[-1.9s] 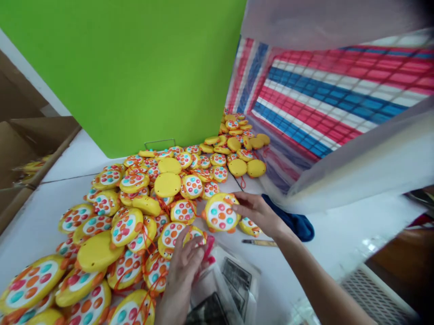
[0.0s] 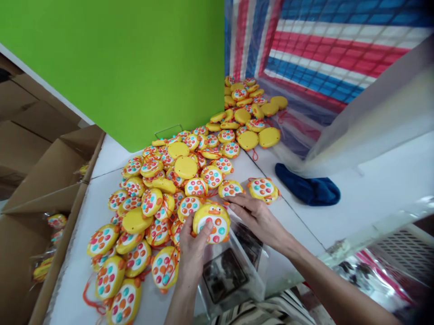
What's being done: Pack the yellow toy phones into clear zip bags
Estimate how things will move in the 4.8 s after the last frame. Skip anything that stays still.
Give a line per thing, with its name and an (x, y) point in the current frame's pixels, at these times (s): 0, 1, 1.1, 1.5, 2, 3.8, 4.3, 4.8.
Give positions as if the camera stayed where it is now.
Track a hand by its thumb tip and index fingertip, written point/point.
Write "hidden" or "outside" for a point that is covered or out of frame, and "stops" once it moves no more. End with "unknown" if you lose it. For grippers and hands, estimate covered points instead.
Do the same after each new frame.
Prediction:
yellow toy phone: (212, 223) (240, 221) (226, 227) (228, 234) (236, 232) (193, 208) (162, 164) (161, 165)
wooden-handled knife: (234, 207) (289, 218) (296, 219) stops
dark blue cloth: (309, 188) (265, 207) (247, 217) (252, 217) (260, 202) (304, 189) stops
left hand: (212, 218)/(203, 207) (242, 216)/(233, 204) (236, 218)/(226, 206) (232, 229)/(220, 215) (239, 230)/(224, 213) (187, 203)/(185, 199) (161, 170)/(148, 166) (209, 197)/(208, 196)
right hand: (234, 205)/(221, 200) (267, 202)/(258, 199) (234, 212)/(232, 208) (239, 192)/(232, 195) (257, 189)/(253, 186) (239, 206)/(231, 196) (254, 150)/(246, 138) (251, 136)/(247, 128)

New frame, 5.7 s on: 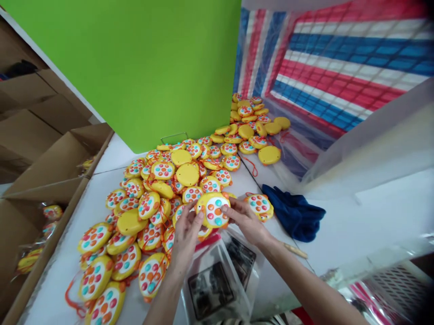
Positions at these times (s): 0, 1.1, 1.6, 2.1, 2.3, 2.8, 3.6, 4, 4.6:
yellow toy phone: (214, 209) (203, 231) (173, 194) (175, 198) stops
yellow toy phone: (269, 154) (269, 154) (269, 154) (264, 153) (265, 153) (228, 182) (217, 241) (210, 228) (200, 252)
left hand: (200, 212)/(197, 204) (205, 225)/(194, 214) (176, 204)/(177, 195) unknown
right hand: (222, 206)/(216, 204) (214, 225)/(211, 226) (266, 194)/(263, 188) (267, 160)/(261, 151) (266, 155)/(264, 149) (239, 182)/(234, 178) (214, 233)/(204, 221) (221, 215)/(215, 207) (208, 262)/(202, 237)

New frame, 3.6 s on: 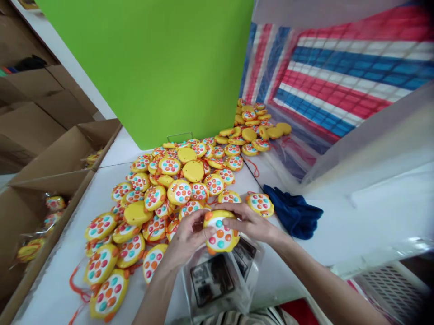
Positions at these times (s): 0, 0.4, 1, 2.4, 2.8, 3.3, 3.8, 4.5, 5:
yellow toy phone: (221, 231) (214, 220) (203, 243) (194, 214) stops
left hand: (216, 226)/(215, 213) (209, 224)/(202, 210) (196, 245)/(195, 234) outside outside outside (54, 299)/(49, 302) outside outside
right hand: (221, 221)/(211, 211) (228, 205)/(221, 199) (214, 248)/(207, 227) outside outside outside outside outside outside

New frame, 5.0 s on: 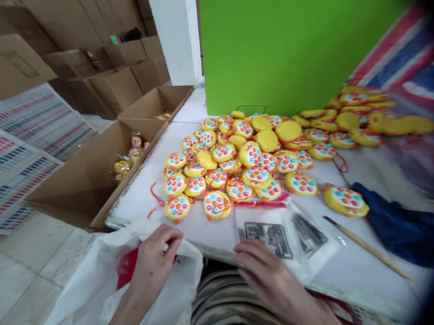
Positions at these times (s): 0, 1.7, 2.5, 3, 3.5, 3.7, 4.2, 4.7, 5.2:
yellow toy phone: (178, 208) (178, 208) (173, 208) (174, 209) (203, 184) (248, 163) (292, 188) (287, 192) (323, 193)
white sack with red contents: (129, 275) (121, 302) (156, 304) (145, 308) (132, 312) (126, 314) (136, 292) stops
left hand: (178, 236)/(181, 241) (243, 318)/(250, 308) outside/(221, 314) unknown
right hand: (243, 267)/(232, 265) (205, 227)/(193, 218) (178, 216)/(164, 214) (176, 216)/(162, 215) (199, 181)/(196, 176) (252, 164)/(242, 155) (298, 188)/(289, 176) (290, 191)/(279, 186) (332, 192)/(327, 186)

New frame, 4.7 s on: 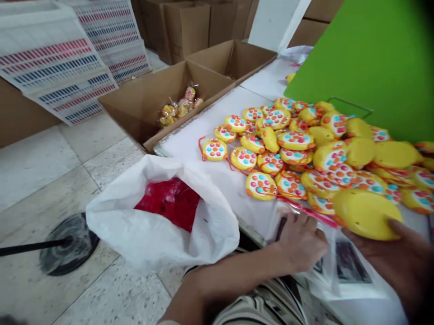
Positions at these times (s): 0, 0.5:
yellow toy phone: (366, 213) outside
right hand: (381, 214)/(364, 202) outside

